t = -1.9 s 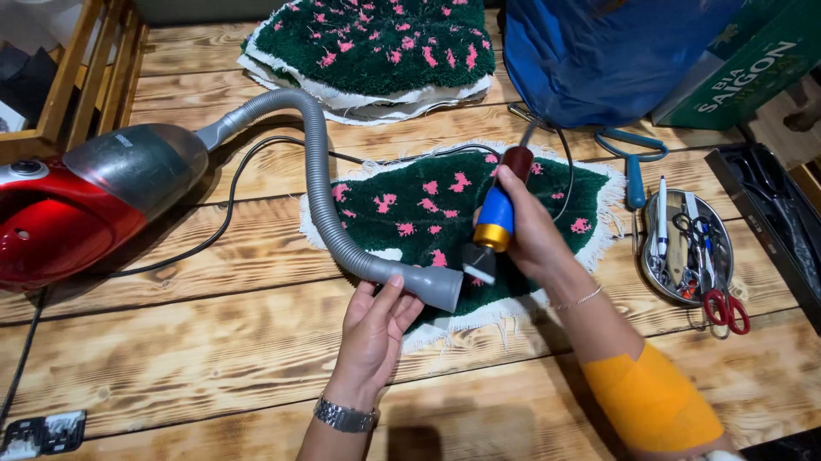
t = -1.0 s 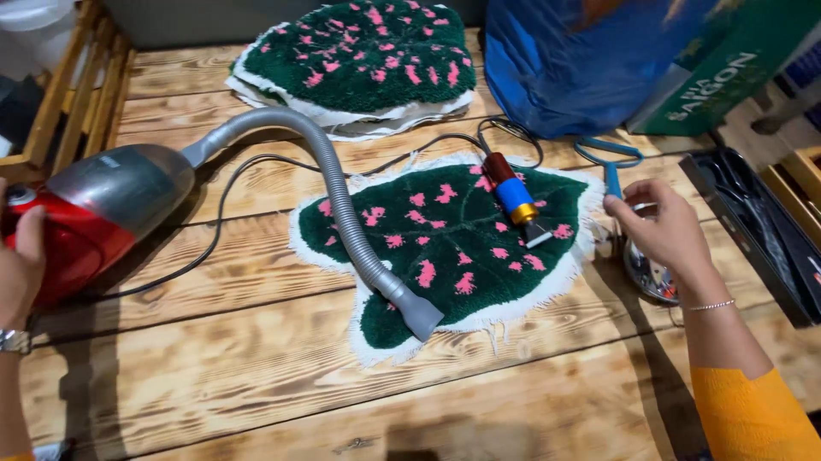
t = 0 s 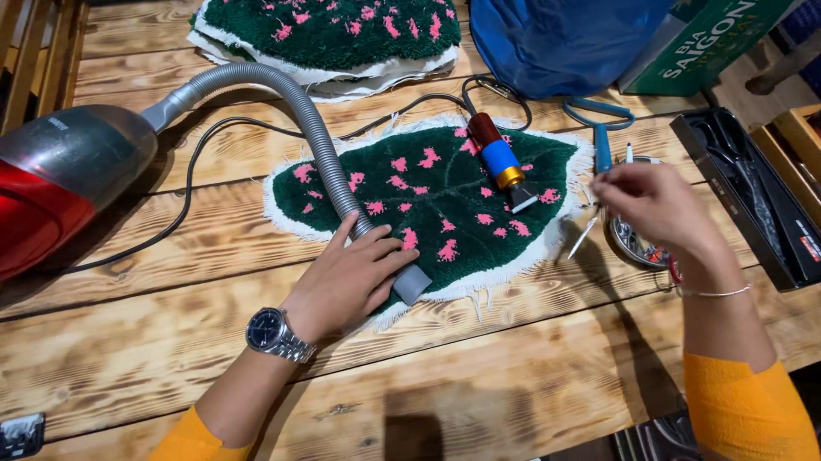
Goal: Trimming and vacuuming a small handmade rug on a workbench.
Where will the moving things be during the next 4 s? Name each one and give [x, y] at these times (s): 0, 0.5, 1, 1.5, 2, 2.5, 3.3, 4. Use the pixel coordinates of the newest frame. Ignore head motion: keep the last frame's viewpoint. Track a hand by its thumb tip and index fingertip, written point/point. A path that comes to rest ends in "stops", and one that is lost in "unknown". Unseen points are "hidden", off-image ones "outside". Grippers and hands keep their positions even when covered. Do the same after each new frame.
grey vacuum hose with nozzle: [321, 147] [265, 152] [267, 155] [299, 169] [274, 161] [253, 151] stops
steel duckbill scissors: [590, 225] [450, 242] [448, 245] [456, 242] [452, 240] [461, 238] [416, 268] [421, 270]
left hand: [393, 283]/[414, 253] [341, 277]/[348, 242] [349, 276]/[364, 242] [364, 313]/[375, 304] [368, 281]/[379, 258] [350, 286]/[340, 243] [342, 277]/[348, 248] [343, 278]/[348, 247]
right hand: [595, 189]/[594, 191] [479, 217]/[468, 209] [501, 256]/[465, 221] [497, 241]/[489, 217] [504, 266]/[490, 231] [497, 269]/[496, 237] [456, 301]/[466, 263] [464, 299]/[469, 276]

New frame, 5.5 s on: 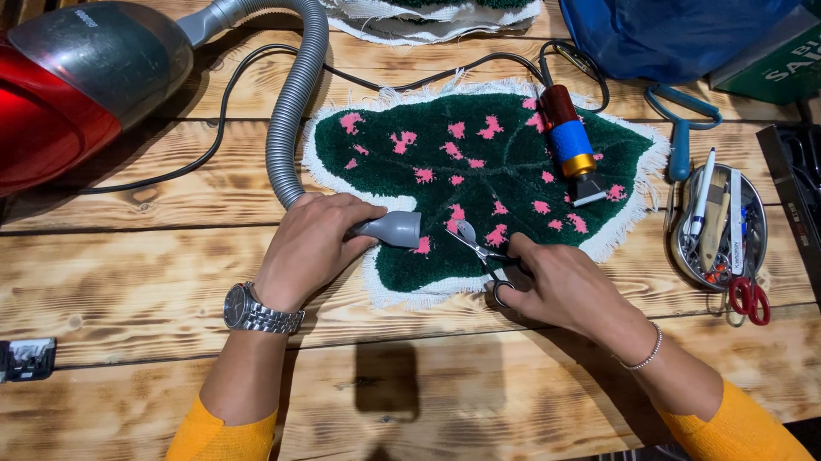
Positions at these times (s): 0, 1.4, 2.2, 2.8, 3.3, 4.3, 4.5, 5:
grey vacuum hose with nozzle: [291, 102] [287, 105] [287, 105] [284, 107] [284, 108] [279, 112] stops
steel duckbill scissors: [484, 254] [487, 248] [492, 244] [491, 240] [491, 236] [498, 233] [503, 230] [498, 226]
right hand: [502, 288]/[524, 265] [505, 276]/[520, 253] [510, 273]/[526, 251] [506, 270]/[524, 246] [507, 269]/[533, 247] [522, 259]/[532, 237] [527, 258]/[537, 233] [529, 248]/[531, 226]

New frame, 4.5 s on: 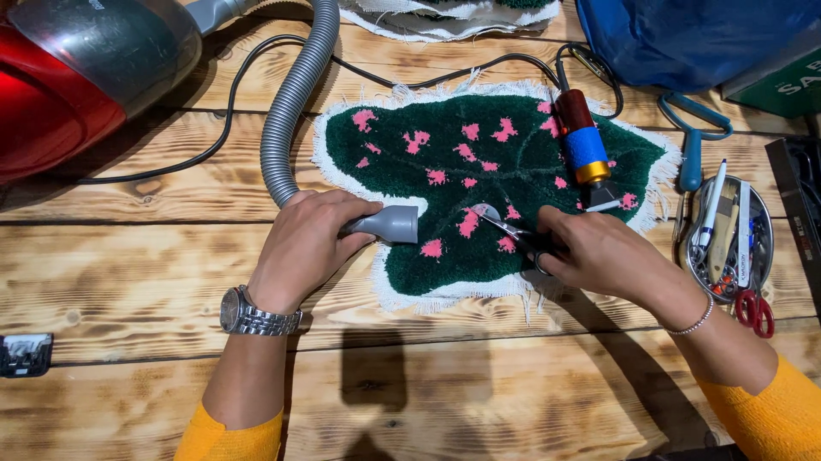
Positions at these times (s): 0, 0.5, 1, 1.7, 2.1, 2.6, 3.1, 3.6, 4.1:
grey vacuum hose with nozzle: [289, 102] [284, 104] [285, 105] [283, 106] [270, 107] [288, 97] [319, 104] [313, 109] [312, 110]
steel duckbill scissors: [511, 230] [506, 226] [500, 232] [497, 242] [477, 271] [485, 271] [479, 274] [480, 245] [479, 249]
left hand: [372, 241]/[377, 209] [369, 241]/[375, 209] [370, 239]/[376, 208] [372, 238]/[377, 207] [356, 224]/[360, 195] [356, 218]/[366, 186] [426, 266]/[400, 211] [430, 273]/[390, 205] [429, 271]/[382, 205]
right hand: [535, 259]/[546, 234] [536, 250]/[539, 226] [527, 262]/[533, 233] [523, 269]/[529, 245] [503, 304]/[519, 275] [511, 302]/[519, 276] [504, 302]/[512, 281] [514, 269]/[512, 236] [514, 267]/[515, 243]

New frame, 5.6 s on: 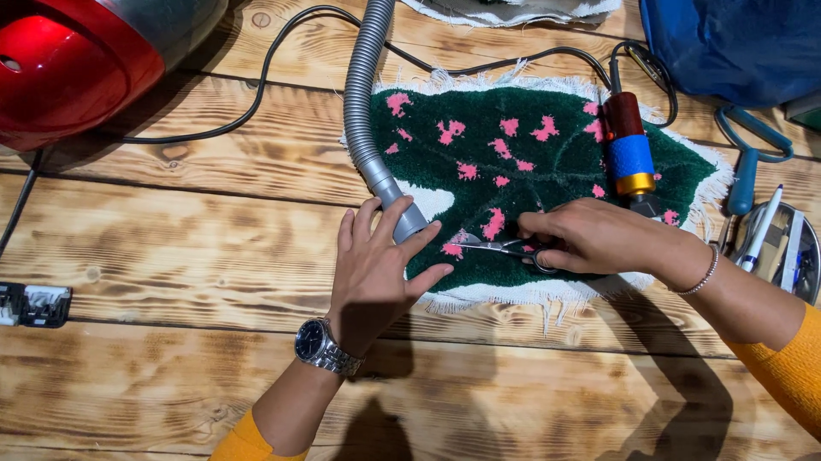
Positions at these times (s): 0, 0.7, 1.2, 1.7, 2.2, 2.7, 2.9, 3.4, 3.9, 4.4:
steel duckbill scissors: [498, 247] [498, 247] [496, 248] [496, 250] [496, 251] [498, 252] [493, 251] [492, 253] [507, 256] [502, 266]
right hand: [536, 264]/[536, 239] [538, 265]/[539, 240] [535, 264]/[526, 237] [526, 272]/[521, 237] [524, 274]/[523, 238] [524, 277]/[525, 238] [525, 272]/[520, 238] [526, 277]/[523, 240] [538, 284]/[540, 243] [539, 290]/[536, 260]

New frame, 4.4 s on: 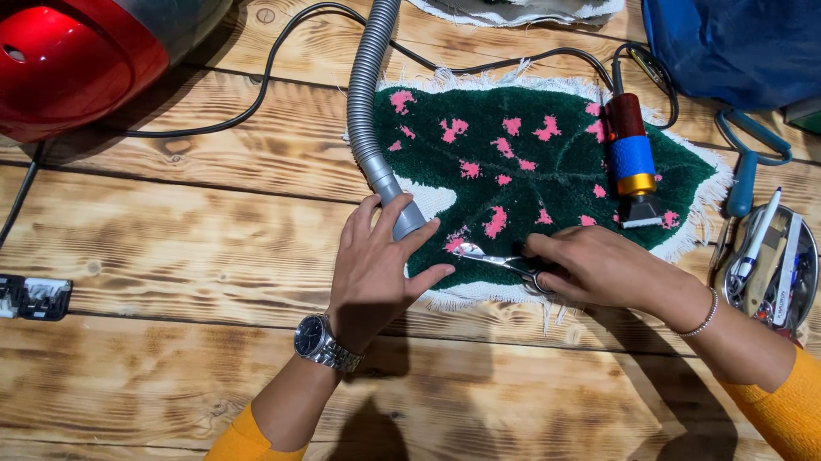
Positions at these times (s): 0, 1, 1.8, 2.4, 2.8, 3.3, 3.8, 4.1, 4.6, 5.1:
grey vacuum hose with nozzle: [361, 97] [358, 97] [359, 97] [358, 97] [358, 98] [360, 93] [376, 73] stops
left hand: [450, 270]/[431, 225] [451, 272]/[431, 224] [451, 271]/[431, 224] [452, 273]/[432, 225] [451, 274]/[431, 225] [450, 272]/[430, 222] [296, 148]/[262, 106] [76, 66]/[26, 3] [76, 51]/outside [340, 140]/[302, 128]
right hand: [538, 286]/[535, 257] [531, 294]/[534, 259] [525, 293]/[520, 261] [524, 290]/[518, 259] [526, 290]/[521, 255] [536, 295]/[536, 257] [542, 290]/[542, 250] stops

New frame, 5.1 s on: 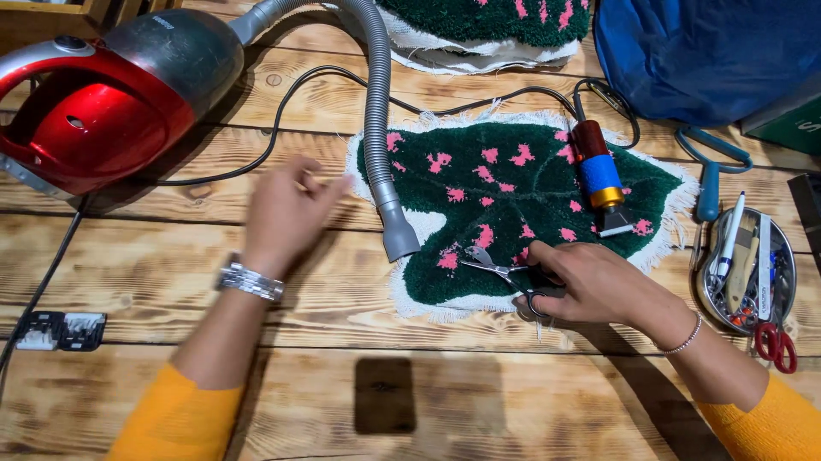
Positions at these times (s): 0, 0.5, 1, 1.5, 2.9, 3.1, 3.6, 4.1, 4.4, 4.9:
grey vacuum hose with nozzle: [377, 113] [327, 92] [379, 107] [369, 108] [390, 108] [371, 105] [373, 104] [352, 114] [355, 117] [366, 123]
steel duckbill scissors: [502, 270] [498, 272] [493, 275] [499, 283] [541, 287] [544, 288] [529, 278] [519, 274] [521, 279] [509, 313]
left hand: [342, 178]/[309, 171] [388, 192]/[372, 178] [441, 227]/[421, 200] [435, 228]/[413, 200] [456, 234]/[432, 197] [441, 222]/[415, 183] [446, 213]/[427, 186] [433, 223]/[409, 191] [425, 234]/[407, 212] [429, 239]/[417, 220]
right hand: [530, 303]/[533, 264] [530, 303]/[526, 262] [521, 309]/[521, 264] [526, 318]/[535, 281] [547, 325]/[566, 293] [550, 324]/[570, 297] [543, 313]/[553, 286] [541, 304]/[551, 280] [539, 311]/[548, 288] [540, 346]/[546, 303]

